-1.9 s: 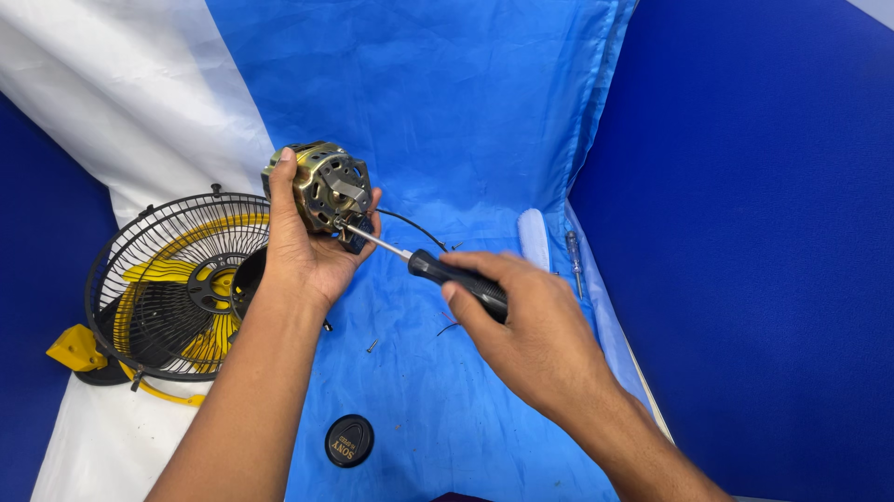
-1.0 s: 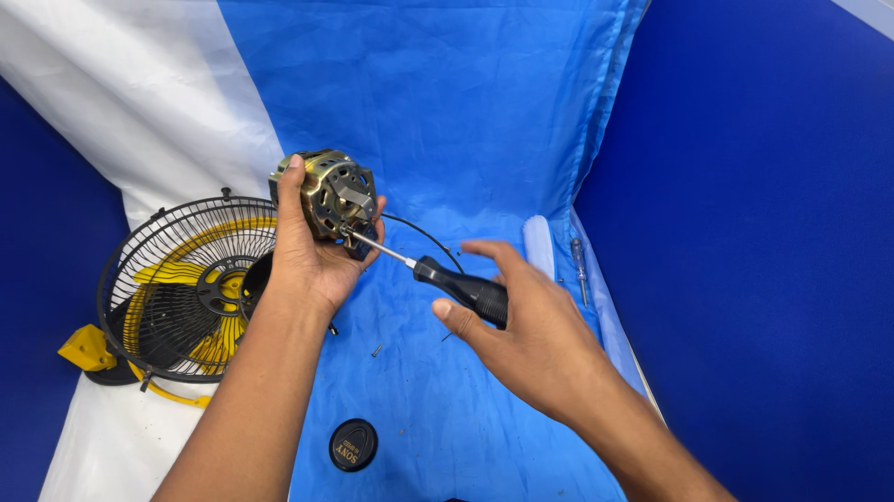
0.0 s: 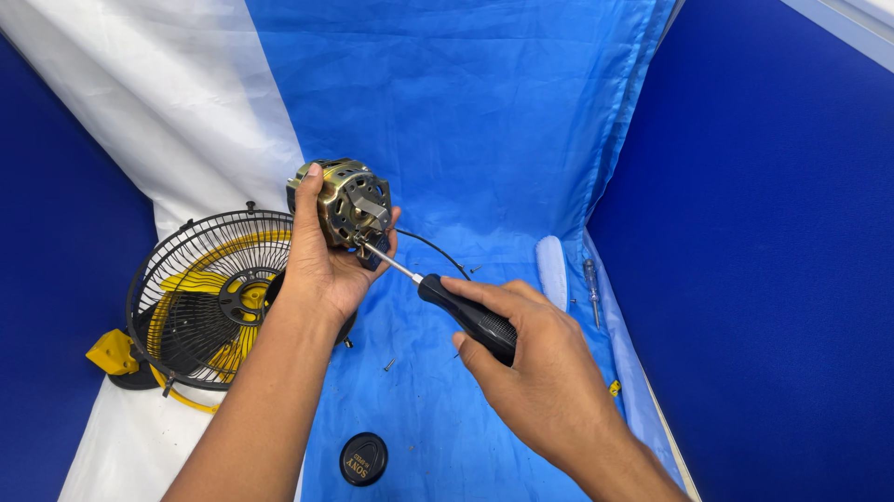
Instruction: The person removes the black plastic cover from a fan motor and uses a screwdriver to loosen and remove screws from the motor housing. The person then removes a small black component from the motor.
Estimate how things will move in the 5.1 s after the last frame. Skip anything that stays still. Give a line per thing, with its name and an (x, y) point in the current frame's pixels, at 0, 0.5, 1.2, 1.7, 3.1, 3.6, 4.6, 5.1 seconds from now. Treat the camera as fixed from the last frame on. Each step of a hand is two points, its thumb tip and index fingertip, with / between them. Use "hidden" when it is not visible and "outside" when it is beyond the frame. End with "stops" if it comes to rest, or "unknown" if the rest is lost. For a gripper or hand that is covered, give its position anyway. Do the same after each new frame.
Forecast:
metal fan motor: (346, 204) (352, 207) (368, 228) (378, 235) (468, 329) (473, 339) (471, 331) (469, 330)
black-handled screwdriver: (436, 291) (440, 301) (445, 319) (456, 321) (520, 315) (523, 326) (519, 323) (518, 321)
small black capacitor: (374, 252) (379, 255) (391, 275) (397, 283) (429, 356) (435, 352) (442, 354) (440, 342)
left hand: (310, 163)/(360, 183) (317, 166)/(365, 184) (338, 186)/(380, 208) (351, 196)/(392, 217) (447, 275)/(478, 338) (438, 309)/(428, 318) (454, 375)/(454, 326) (457, 349)/(448, 329)
right hand: (458, 339)/(448, 285) (467, 327)/(462, 334) (466, 341)/(474, 370) (486, 331)/(475, 330) (508, 314)/(483, 300) (500, 329)/(483, 327) (489, 316)/(483, 324) (488, 313)/(481, 324)

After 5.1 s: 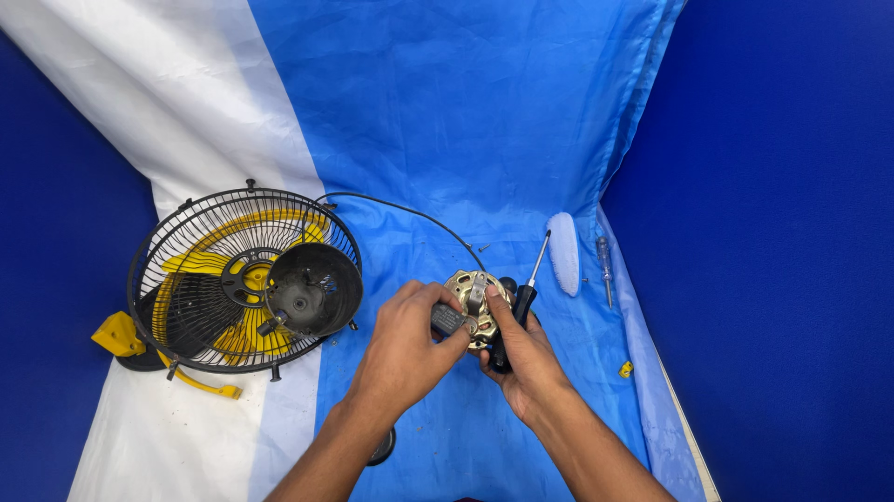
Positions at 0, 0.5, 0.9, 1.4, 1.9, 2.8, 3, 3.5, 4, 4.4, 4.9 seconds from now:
metal fan motor: (475, 307) (471, 305) (464, 313) (470, 297) (495, 240) (482, 262) (470, 275) (447, 253) (400, 184) (386, 172) (377, 165)
black-handled screwdriver: (525, 297) (521, 295) (511, 296) (521, 286) (553, 240) (541, 246) (525, 253) (496, 215) (485, 271) (470, 277) (470, 265)
small black capacitor: (447, 321) (450, 329) (450, 324) (450, 318) (460, 252) (455, 300) (439, 308) (451, 303) (425, 224) (420, 216) (409, 213)
left hand: (465, 328)/(455, 308) (467, 327)/(461, 303) (457, 335)/(447, 307) (452, 291)/(450, 279) (492, 260)/(469, 227) (468, 286)/(452, 258) (431, 222)/(414, 222) (428, 198)/(469, 217) (361, 146)/(408, 153) (342, 133)/(383, 135) (330, 119)/(375, 125)
right hand: (494, 289)/(486, 299) (488, 287)/(483, 303) (475, 296)/(473, 306) (490, 275)/(483, 289) (525, 220)/(510, 233) (503, 244)/(494, 245) (496, 249)/(478, 263) (474, 225)/(460, 225) (482, 301)/(480, 263) (471, 296)/(467, 273) (469, 281)/(469, 263)

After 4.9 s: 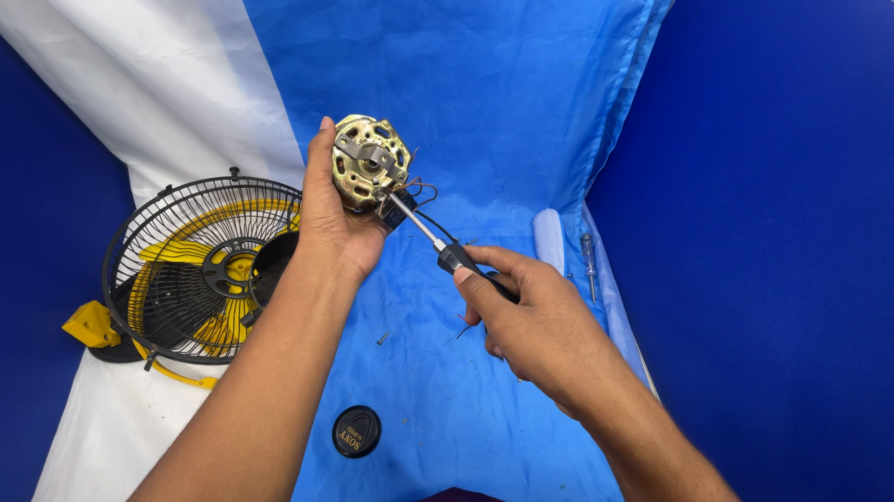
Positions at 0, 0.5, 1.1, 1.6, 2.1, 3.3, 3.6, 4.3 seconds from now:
metal fan motor: (367, 165) (368, 163) (357, 169) (353, 171) (350, 175) (355, 191) stops
small black capacitor: (397, 212) (393, 214) (382, 223) (378, 225) (375, 229) (381, 241) stops
left hand: (322, 118)/(366, 127) (322, 122)/(363, 131) (333, 127)/(318, 140) (344, 138)/(311, 140) (345, 144)/(307, 150) (350, 157)/(312, 163) (342, 153)/(309, 163) (344, 158)/(313, 169)
right hand: (450, 272)/(453, 258) (457, 275)/(450, 274) (491, 266)/(461, 248) (469, 270)/(469, 276) (481, 276)/(474, 288) (470, 274)/(453, 221) (467, 284)/(467, 241) (478, 284)/(466, 239)

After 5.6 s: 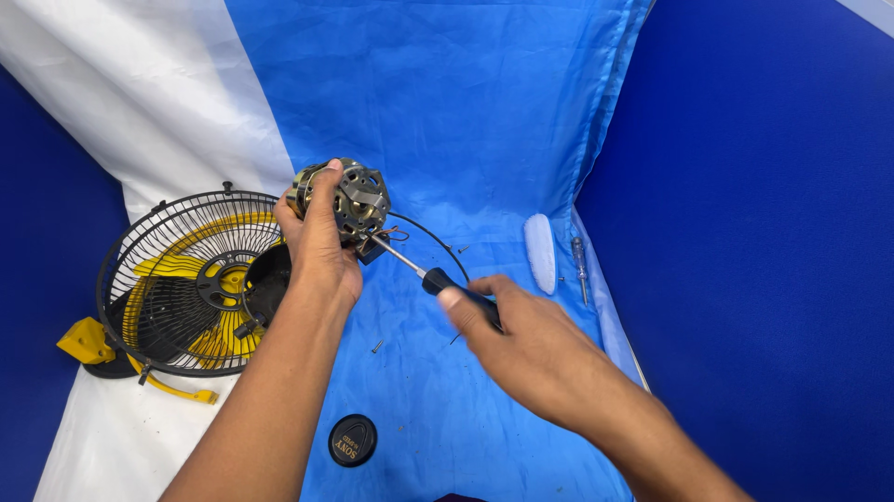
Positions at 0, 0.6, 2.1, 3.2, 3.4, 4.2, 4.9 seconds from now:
metal fan motor: (345, 202) (354, 207) (356, 203) (351, 207) (353, 207) (345, 183) (339, 169)
black-handled screwdriver: (436, 282) (439, 284) (446, 272) (442, 268) (439, 269) (442, 271) (452, 249)
small black capacitor: (372, 250) (378, 255) (381, 252) (378, 253) (380, 253) (373, 235) (369, 223)
left hand: (334, 166)/(306, 178) (349, 172)/(317, 184) (342, 166)/(319, 180) (335, 170)/(315, 188) (338, 170)/(317, 185) (323, 143)/(307, 159) (320, 127)/(298, 143)
right hand: (456, 311)/(480, 309) (466, 312)/(486, 337) (475, 280)/(486, 302) (471, 300)/(468, 280) (452, 310)/(450, 262) (477, 296)/(477, 295) (476, 292)/(462, 236)

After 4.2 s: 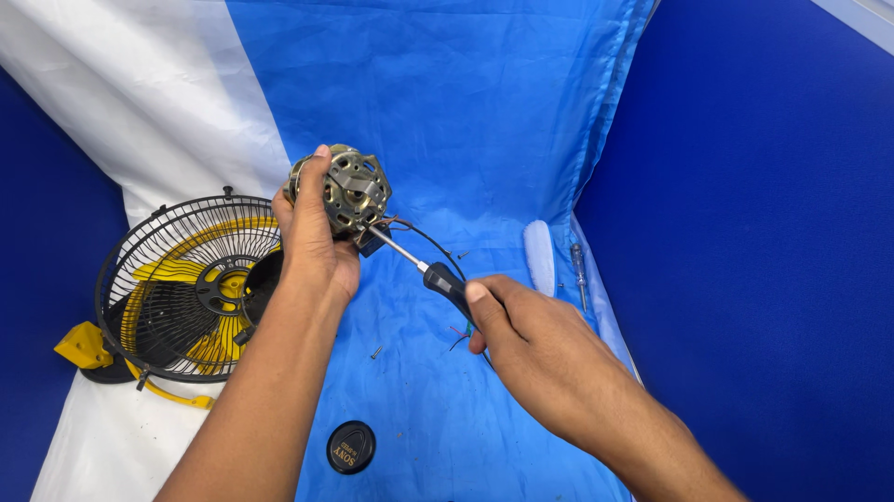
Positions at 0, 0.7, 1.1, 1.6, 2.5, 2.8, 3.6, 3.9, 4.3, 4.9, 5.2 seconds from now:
metal fan motor: (344, 190) (338, 176) (337, 180) (379, 189) (397, 191) (398, 194) (407, 211) (413, 219) (420, 231) (425, 240) (425, 246)
black-handled screwdriver: (439, 278) (448, 255) (430, 307) (475, 216) (454, 220) (455, 218) (465, 227) (468, 242) (471, 261) (473, 328) (472, 259)
small black capacitor: (372, 241) (367, 230) (369, 228) (393, 248) (409, 259) (409, 262) (422, 273) (424, 280) (426, 292) (435, 297) (434, 302)
left hand: (321, 151)/(306, 166) (318, 135)/(297, 150) (308, 137)/(300, 154) (335, 143)/(352, 159) (363, 148)/(356, 162) (375, 149)/(361, 161) (387, 166)/(370, 178) (394, 181)/(378, 189) (408, 193)/(388, 199) (421, 201)/(395, 206) (416, 205)/(390, 215)
right hand: (473, 302)/(474, 301) (472, 298)/(458, 243) (446, 316)/(443, 348) (412, 240)/(438, 220) (407, 233)/(414, 241) (405, 236)/(418, 247) (419, 247)/(430, 256) (422, 255)/(429, 266) (430, 267)/(437, 277) (446, 273)/(452, 290) (433, 280)/(441, 295)

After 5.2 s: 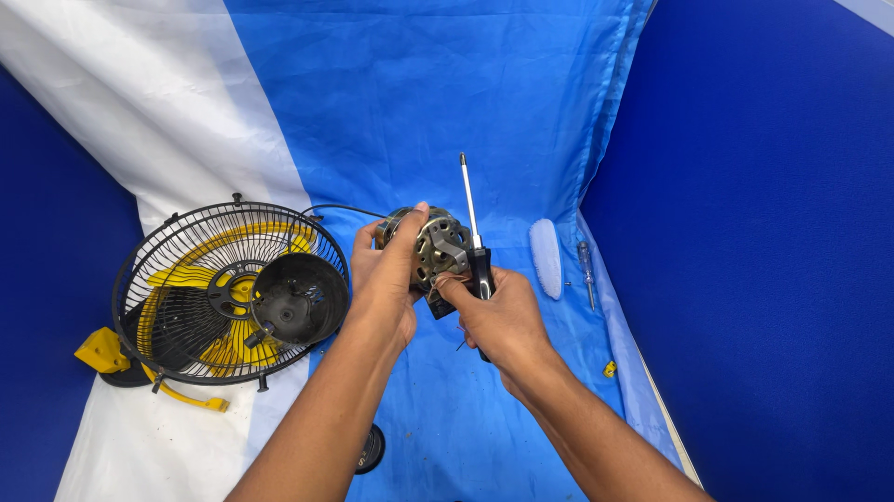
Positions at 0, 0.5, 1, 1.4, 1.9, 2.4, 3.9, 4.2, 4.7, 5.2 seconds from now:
metal fan motor: (432, 248) (432, 246) (429, 248) (436, 265) (429, 245) (417, 270) (423, 315) (425, 311) (425, 312) (422, 305)
black-handled screwdriver: (479, 261) (485, 274) (478, 331) (483, 287) (477, 317) (469, 343) (444, 333) (467, 347) (466, 334) (461, 310)
small black capacitor: (441, 304) (443, 305) (443, 295) (450, 316) (435, 298) (433, 305) hidden (436, 344) (430, 344) (431, 334)
left hand: (423, 209)/(395, 218) (427, 208)/(399, 211) (418, 212)/(394, 220) (428, 230)/(404, 235) (408, 205)/(405, 214) (391, 237)/(412, 245) (409, 281)/(420, 287) (411, 279)/(420, 287) (410, 277)/(422, 285) (398, 274)/(428, 279)
right hand: (441, 283)/(449, 297) (443, 280)/(452, 292) (462, 283)/(458, 299) (449, 296)/(459, 307) (450, 278)/(451, 296) (438, 286)/(434, 313) (426, 355)/(446, 365) (448, 331)/(435, 353) (440, 332)/(434, 357) (432, 323)/(438, 351)

